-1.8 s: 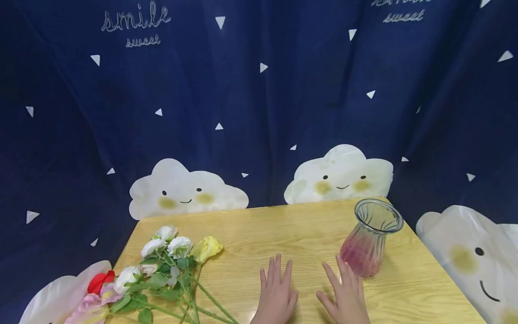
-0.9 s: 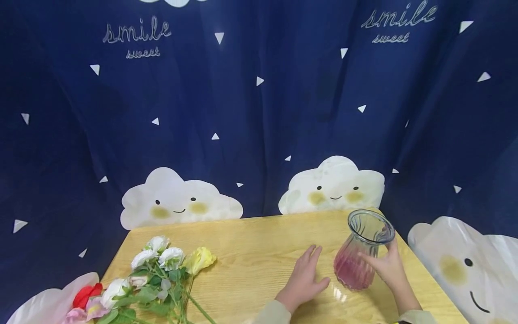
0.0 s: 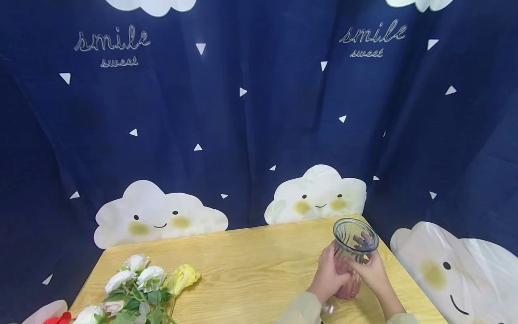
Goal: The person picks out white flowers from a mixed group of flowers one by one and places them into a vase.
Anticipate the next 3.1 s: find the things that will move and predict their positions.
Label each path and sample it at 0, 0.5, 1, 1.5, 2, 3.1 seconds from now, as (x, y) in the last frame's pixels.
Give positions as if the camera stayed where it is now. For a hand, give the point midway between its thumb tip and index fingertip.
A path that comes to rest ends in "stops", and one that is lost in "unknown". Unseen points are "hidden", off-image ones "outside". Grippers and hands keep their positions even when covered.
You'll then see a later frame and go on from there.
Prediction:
purple ribbed glass vase: (351, 257) (347, 259) (324, 263) (300, 266) (295, 267) (294, 267)
left hand: (345, 256) (341, 257) (320, 261) (295, 264) (285, 265) (204, 290)
right hand: (356, 245) (353, 246) (329, 250) (304, 253) (299, 253) (299, 254)

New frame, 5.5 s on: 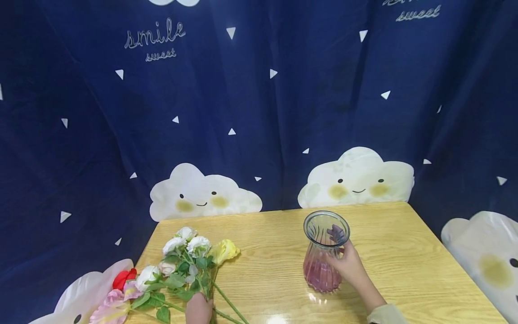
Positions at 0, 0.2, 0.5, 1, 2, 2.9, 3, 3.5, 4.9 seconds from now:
white flower stem with two blooms and a bud: hidden (191, 257) (191, 251) (194, 238) (205, 214) (225, 190) (227, 188) (237, 175) (271, 133)

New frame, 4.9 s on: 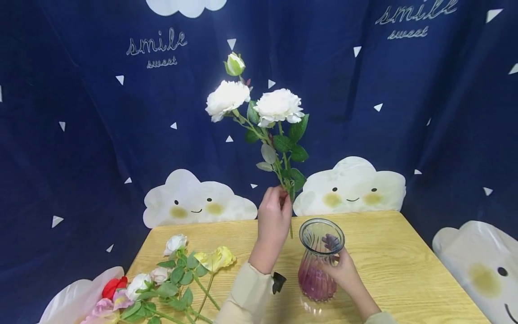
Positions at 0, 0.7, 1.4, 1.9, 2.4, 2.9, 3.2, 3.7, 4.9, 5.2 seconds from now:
white flower stem with two blooms and a bud: (270, 140) (289, 149) (312, 175) (319, 191) (317, 204) stops
left hand: (291, 195) (307, 200) (316, 227) (318, 234) (309, 230) (289, 233) (275, 239) (255, 254) (212, 284) (209, 291)

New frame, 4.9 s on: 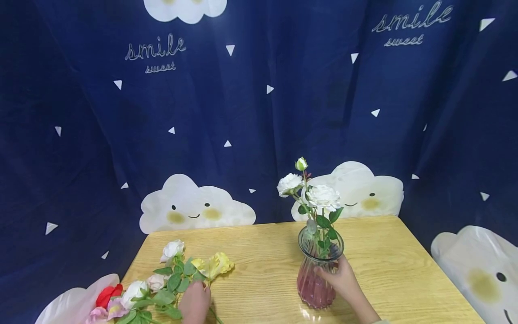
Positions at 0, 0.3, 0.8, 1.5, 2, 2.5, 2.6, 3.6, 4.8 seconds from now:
single white rose: (178, 270) (179, 269) (179, 269) (185, 264) (185, 241) (183, 215) (183, 212) (218, 181) (273, 158)
left hand: (210, 290) (208, 298) (207, 302) (201, 303) (198, 284) (196, 260) (196, 257) (231, 228) (277, 212)

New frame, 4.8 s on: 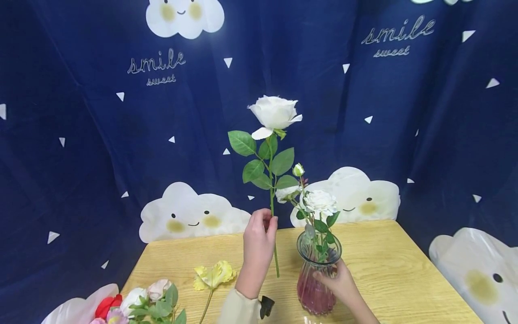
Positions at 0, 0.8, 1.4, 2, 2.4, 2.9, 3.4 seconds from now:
single white rose: (270, 164) (281, 147) (286, 150) (310, 207) (293, 207) stops
left hand: (275, 216) (291, 207) (299, 207) (306, 233) (282, 245) (254, 259) (232, 271)

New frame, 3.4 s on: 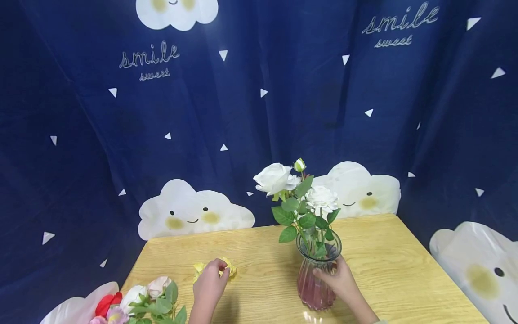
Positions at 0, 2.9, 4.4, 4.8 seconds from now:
single white rose: (138, 303) (138, 303) (149, 298) (156, 285)
pale pink rose: (159, 287) hidden (178, 273) (178, 273)

